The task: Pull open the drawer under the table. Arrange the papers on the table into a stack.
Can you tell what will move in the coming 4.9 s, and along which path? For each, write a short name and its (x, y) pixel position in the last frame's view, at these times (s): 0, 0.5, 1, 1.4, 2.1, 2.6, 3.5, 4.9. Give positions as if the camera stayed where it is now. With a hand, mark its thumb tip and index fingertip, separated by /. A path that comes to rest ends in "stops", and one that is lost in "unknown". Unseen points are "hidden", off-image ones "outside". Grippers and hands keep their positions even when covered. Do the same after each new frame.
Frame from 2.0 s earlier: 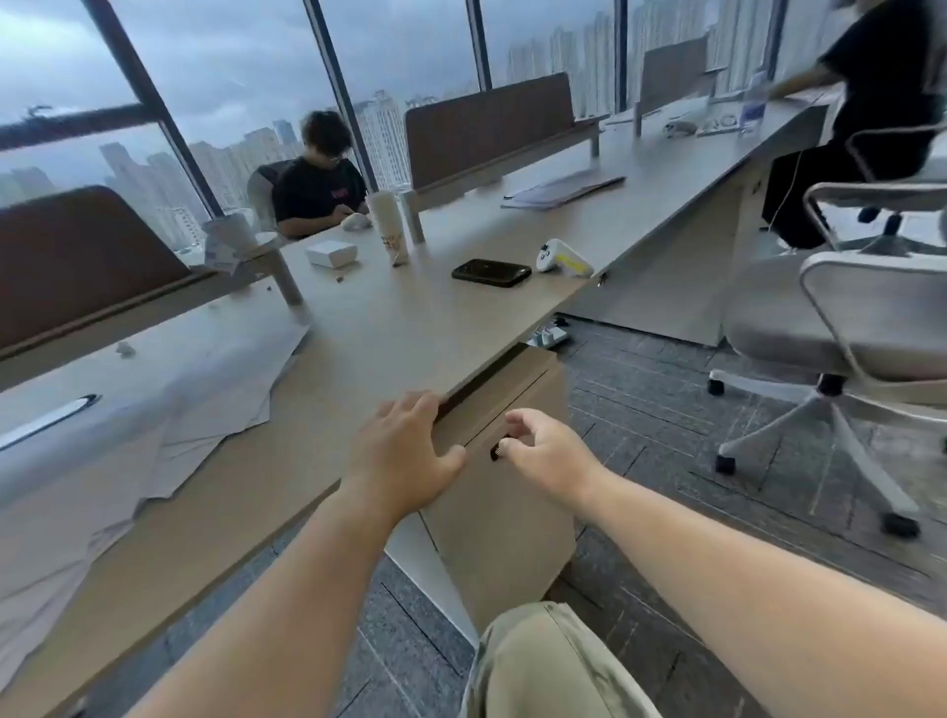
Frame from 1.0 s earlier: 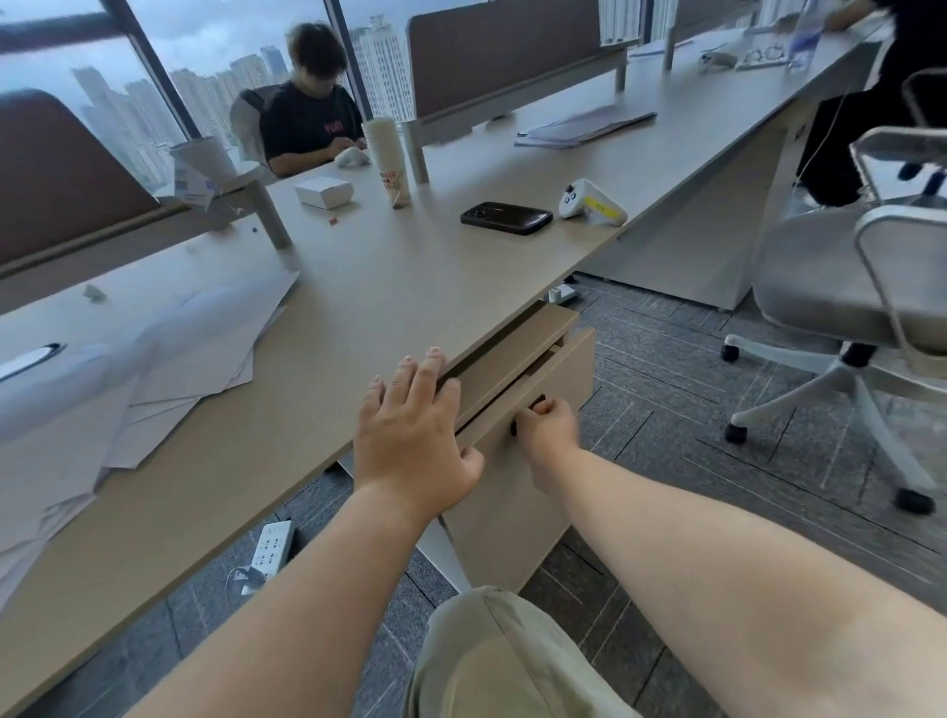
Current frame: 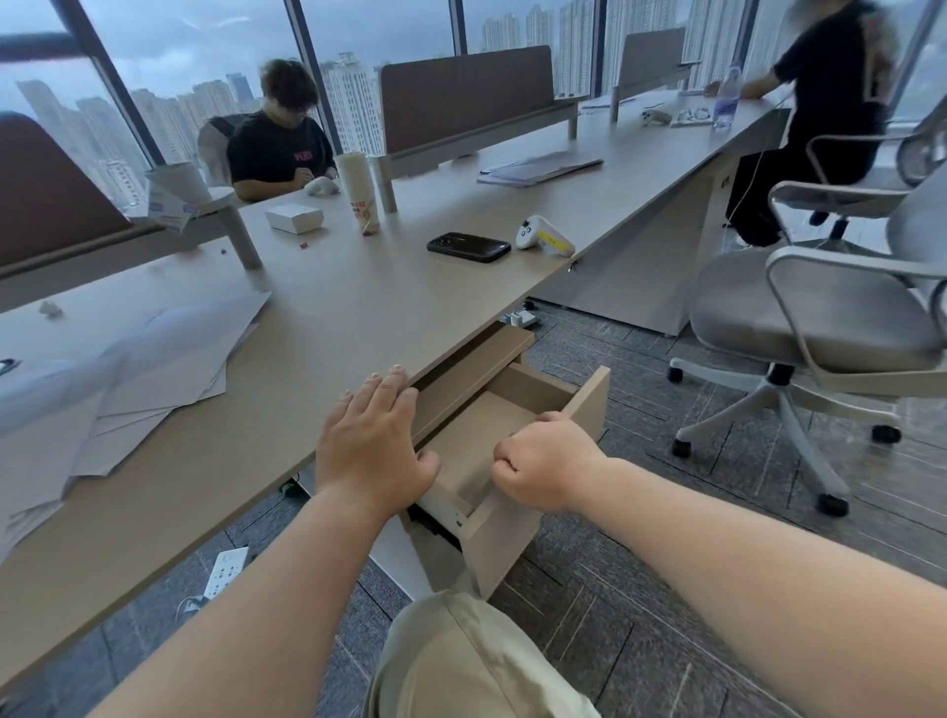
light wooden drawer: (503, 447) (528, 474) (553, 494) (529, 483) (529, 483) hidden hidden hidden
left hand: (433, 451)/(409, 387) (435, 447)/(412, 382) (424, 445)/(411, 379) (420, 445)/(409, 376) (197, 456)/(164, 410) outside outside outside
right hand: (500, 456)/(526, 482) (555, 499)/(594, 512) (638, 542)/(669, 570) (621, 535)/(649, 556) (216, 444)/(228, 453) outside outside outside

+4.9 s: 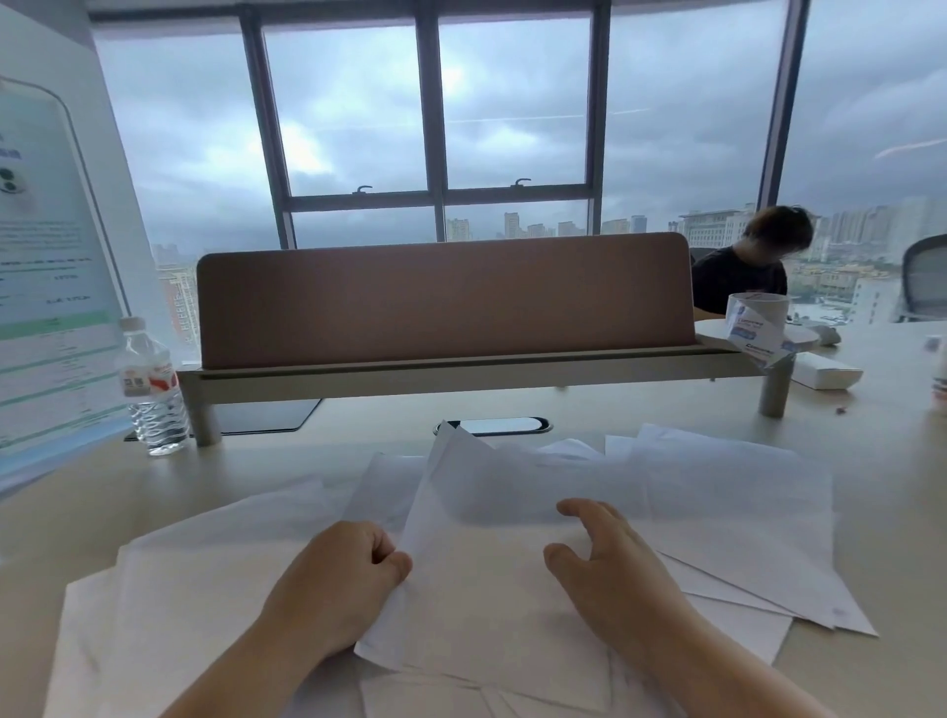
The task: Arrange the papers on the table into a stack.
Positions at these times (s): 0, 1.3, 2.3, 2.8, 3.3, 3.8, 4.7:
stack of white paper sheets: (496, 563) (455, 493) (505, 541) (520, 497) (449, 526) (459, 542) (471, 563)
left hand: (408, 554)/(384, 582) (365, 508)/(372, 530) (394, 533)/(408, 540) (421, 518)/(401, 497) (374, 504)/(385, 507) (390, 514)/(391, 522) (397, 524)/(397, 536)
right hand: (553, 540)/(557, 494) (599, 526)/(625, 494) (607, 525)/(590, 493) (602, 526)/(575, 486) (592, 524)/(622, 508) (573, 579)/(640, 542) (588, 562)/(639, 530)

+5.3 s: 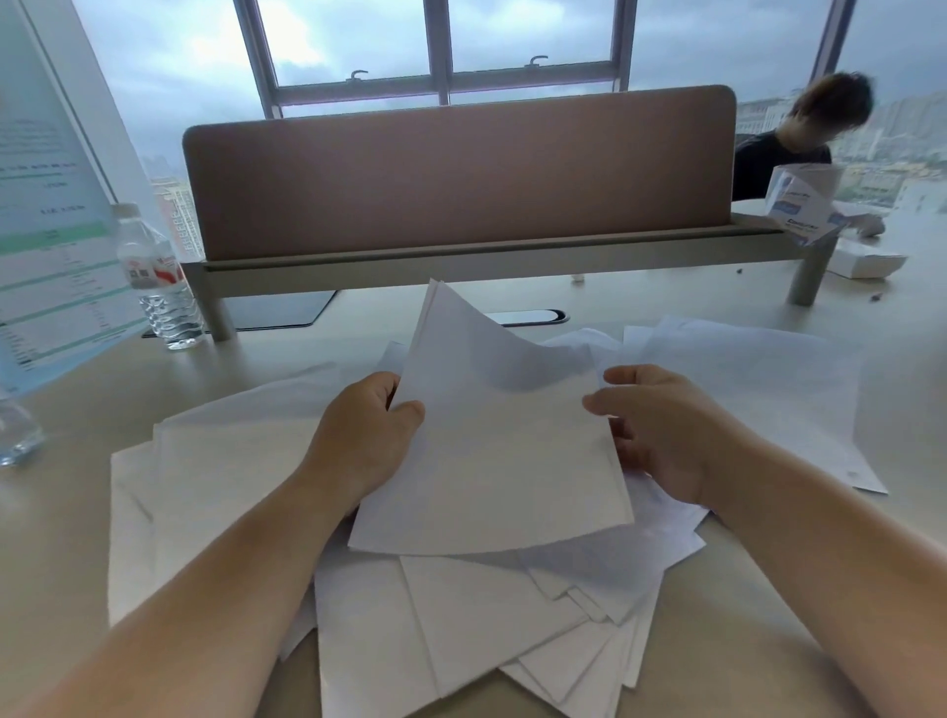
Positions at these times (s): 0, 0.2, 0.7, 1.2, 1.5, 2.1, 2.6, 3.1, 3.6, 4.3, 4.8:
stack of white paper sheets: (496, 441) (491, 412) (509, 396) (568, 349) (556, 360) (552, 372) (545, 370) (536, 360) (516, 366) (528, 382) (519, 396)
left hand: (413, 401)/(420, 408) (397, 390)/(396, 410) (409, 371)/(422, 397) (466, 444)/(433, 397) (439, 426)/(419, 381) (423, 397)/(415, 375) (435, 444)/(445, 447) (417, 368)/(411, 388) (424, 384)/(400, 374) (394, 382)/(388, 414) (417, 386)/(410, 416)
right hand: (581, 408)/(596, 379) (580, 417)/(598, 375) (585, 403)/(569, 394) (634, 389)/(621, 366) (630, 404)/(607, 377) (623, 408)/(594, 381) (621, 404)/(596, 383) (618, 391)/(600, 380) (615, 394)/(600, 381) (615, 404)/(604, 364) (611, 411)/(598, 395)

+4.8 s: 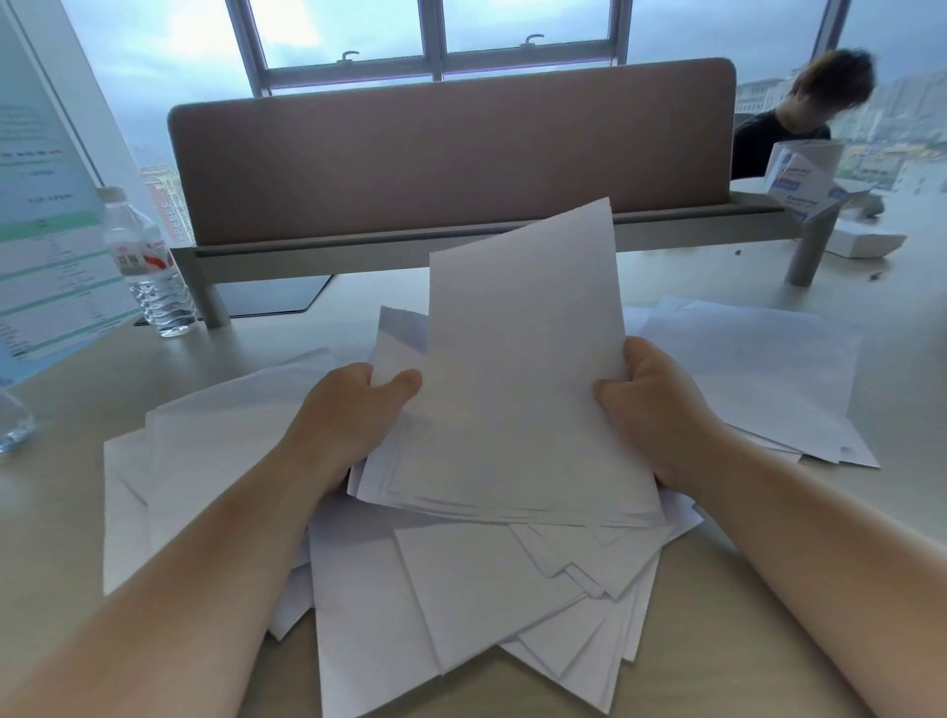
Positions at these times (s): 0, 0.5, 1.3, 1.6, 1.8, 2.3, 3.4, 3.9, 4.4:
stack of white paper sheets: (515, 378) (496, 356) (504, 313) (548, 309) (533, 313) (528, 317) (525, 320) (523, 321) (522, 328)
left hand: (412, 368)/(405, 398) (420, 373)/(423, 349) (372, 325)/(422, 350) (353, 321)/(400, 358) (356, 326)/(404, 359) (415, 393)/(448, 387) (453, 388)/(467, 369) (463, 395)/(469, 350) (446, 385)/(457, 347)
right hand: (607, 391)/(594, 375) (569, 386)/(576, 352) (593, 366)/(581, 351) (613, 367)/(606, 351) (605, 372)/(597, 357) (602, 373)/(590, 355) stops

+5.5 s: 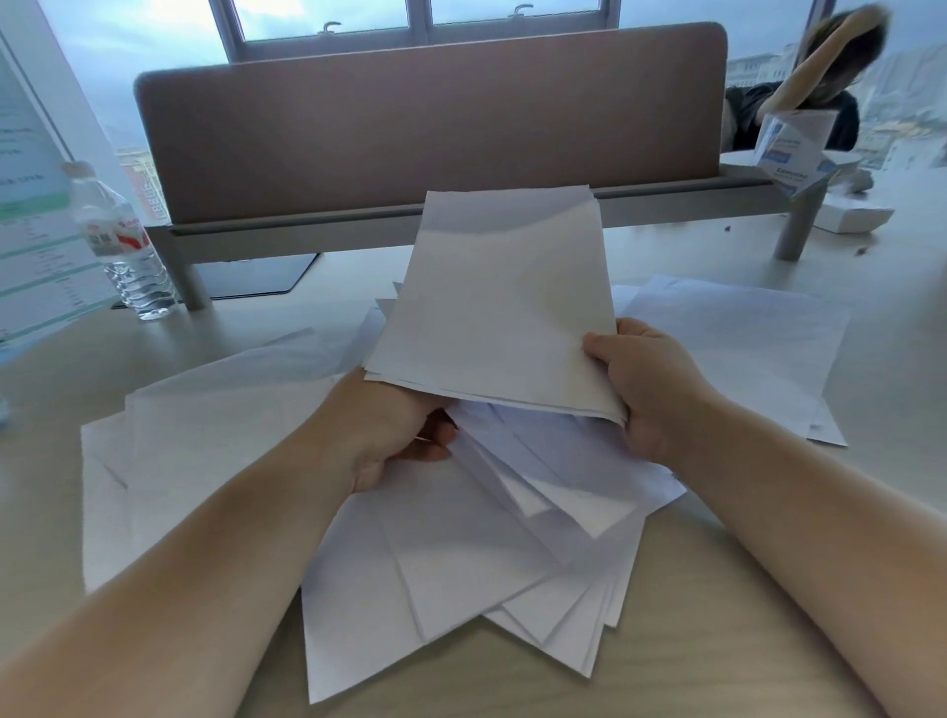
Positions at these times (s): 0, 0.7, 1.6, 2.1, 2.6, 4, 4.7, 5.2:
stack of white paper sheets: (503, 301) (506, 301) (501, 323) (501, 340) (517, 335) (452, 332) (466, 294) (539, 276)
white paper sheet: (459, 415) (398, 379) (289, 272) (245, 312) (382, 314) (452, 325) (461, 294) (539, 269)
left hand: (455, 389)/(462, 388) (396, 364)/(374, 403) (239, 285)/(257, 319) (189, 283)/(203, 292) (265, 255)/(309, 266) (340, 311)/(325, 315) (335, 302)/(356, 316) (366, 336)/(398, 354)
right hand: (583, 345)/(571, 331) (589, 345)/(576, 326) (587, 349)/(569, 336) (584, 353)/(565, 343) (578, 355)/(562, 349) (555, 327)/(520, 338) (556, 358)/(536, 332) (596, 346)/(592, 317)

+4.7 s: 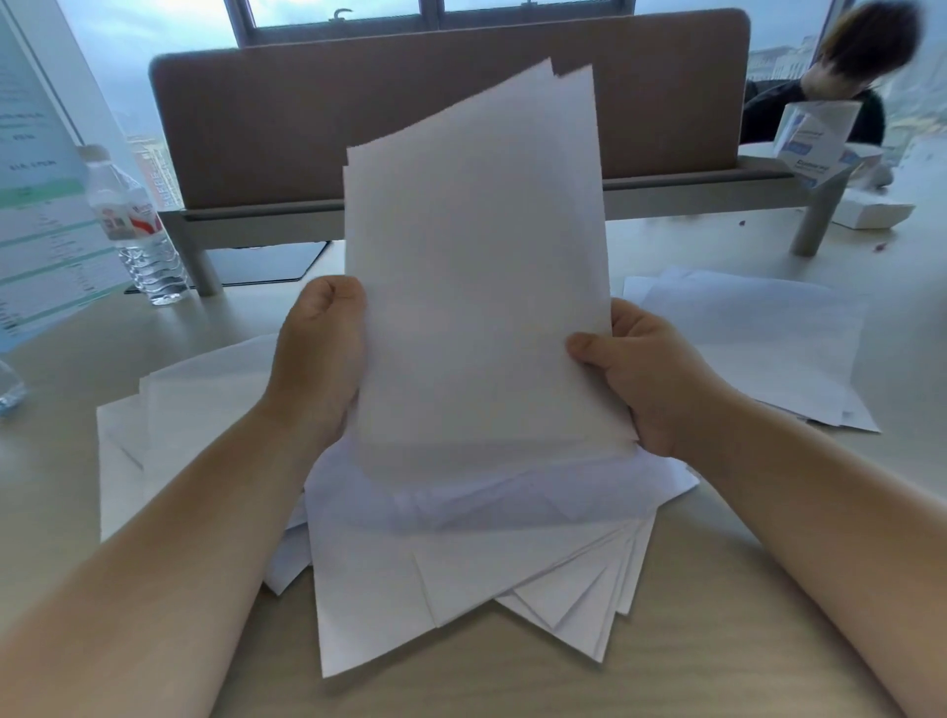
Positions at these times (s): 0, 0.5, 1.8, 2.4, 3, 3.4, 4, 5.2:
stack of white paper sheets: (481, 281) (554, 266) (560, 269) (577, 255) (536, 283) (537, 285) (485, 317) (550, 277)
white paper sheet: (476, 281) (554, 258) (560, 262) (577, 248) (536, 276) hidden hidden hidden
white paper sheet: hidden (476, 406) (428, 383) (357, 241) (263, 229) (426, 259) (475, 288) (535, 255)
left hand: (350, 288)/(370, 302) (380, 322)/(411, 342) (381, 370)/(373, 370) (299, 298)/(298, 331) (268, 285)/(259, 288) (366, 291)/(360, 311) (405, 319)/(400, 309) (346, 295)/(368, 329)
right hand: (570, 348)/(551, 321) (610, 337)/(607, 307) (611, 336)/(605, 306) (629, 330)/(621, 298) (612, 341)/(592, 320) (603, 338)/(584, 314) (573, 317)/(553, 330) (613, 344)/(611, 301)

